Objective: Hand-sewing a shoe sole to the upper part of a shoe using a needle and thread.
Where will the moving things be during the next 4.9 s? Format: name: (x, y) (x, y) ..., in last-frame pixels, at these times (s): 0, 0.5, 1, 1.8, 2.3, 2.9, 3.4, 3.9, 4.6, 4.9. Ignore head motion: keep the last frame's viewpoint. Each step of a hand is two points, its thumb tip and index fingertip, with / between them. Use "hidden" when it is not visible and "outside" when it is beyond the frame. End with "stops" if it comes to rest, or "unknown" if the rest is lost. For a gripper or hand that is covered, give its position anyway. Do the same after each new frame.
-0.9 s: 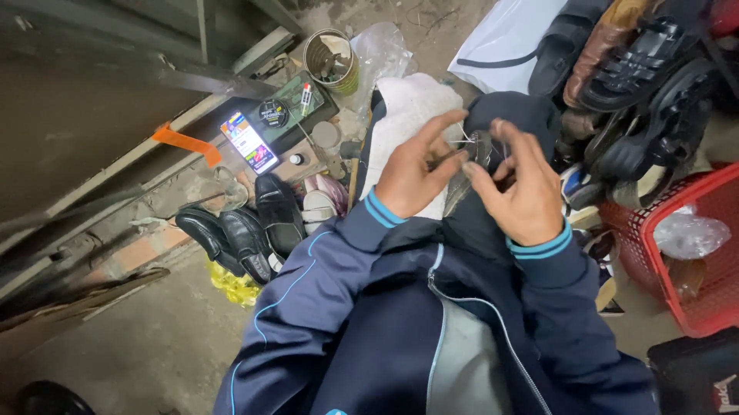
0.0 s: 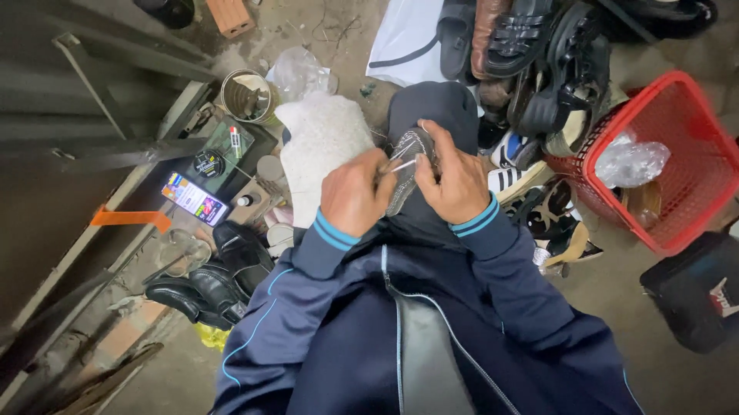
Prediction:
gray stitched shoe piece: (406, 167) (408, 169) (404, 167) (393, 173) (409, 165) (425, 164) (425, 164) (406, 168) (390, 172) (390, 172)
sewing awl needle: (400, 167) (400, 148) (392, 153) (378, 162) (393, 165) (426, 155) (425, 151) (401, 154) (373, 152) (372, 155)
white sewing thread: (403, 152) (404, 139) (390, 143) (412, 148) (412, 175) (432, 145) (431, 144) (417, 147) (395, 152) (407, 156)
left hand: (392, 176)/(385, 174) (394, 156)/(395, 143) (357, 171)/(358, 180) (376, 169)/(380, 165) (397, 170)/(405, 152) (407, 183)/(421, 166) (401, 182)/(418, 164) (381, 166)/(399, 164) (346, 161)/(370, 155) (365, 157)/(370, 159)
right hand: (424, 156)/(421, 122) (432, 155)/(428, 123) (424, 160)/(423, 126) (421, 154)/(423, 163) (410, 176)/(442, 189) (438, 165)/(459, 179) (438, 165)/(459, 179) (407, 172)/(423, 175) (411, 159)/(408, 154) (425, 168)/(409, 166)

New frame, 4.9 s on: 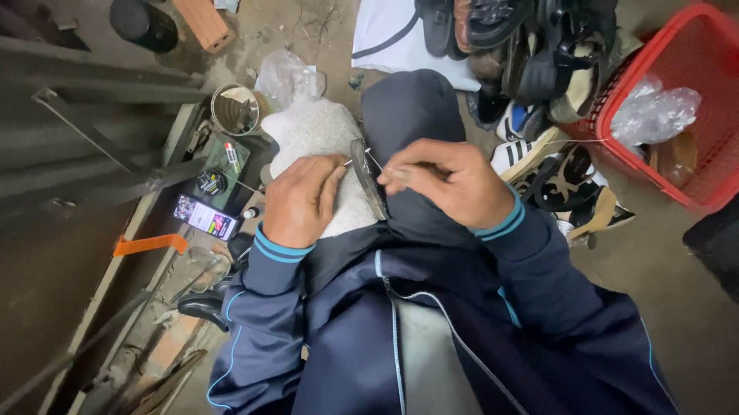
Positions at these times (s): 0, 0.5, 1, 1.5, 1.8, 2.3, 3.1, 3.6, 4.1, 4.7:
gray stitched shoe piece: (366, 176) (366, 176) (366, 176) (366, 176) (372, 171) (390, 172) (374, 177) (374, 177) (379, 171) (401, 166)
sewing awl needle: (348, 161) (346, 159) (310, 190) (349, 170) (355, 178) (380, 159) (371, 162) (365, 165) (367, 169) (397, 157)
white sewing thread: (375, 161) (380, 151) (352, 157) (345, 155) (362, 159) (384, 145) (385, 146) (400, 142) (366, 193) (407, 140)
left hand: (340, 165)/(346, 166) (349, 163)/(344, 164) (326, 194)/(297, 213) (354, 177)/(350, 165) (354, 195)/(361, 192) (376, 164)/(371, 156) (193, 220)/(192, 228) (358, 178)/(362, 168) (364, 176)/(374, 165) (375, 185)/(389, 164)
right hand: (397, 171)/(379, 172) (398, 157)/(387, 122) (396, 172)/(384, 180) (380, 179)/(375, 151) (374, 169)/(383, 146) (411, 162)/(417, 153) (460, 128)/(471, 116) (421, 133)/(423, 148) (382, 182)/(400, 168) (418, 157)/(448, 173)

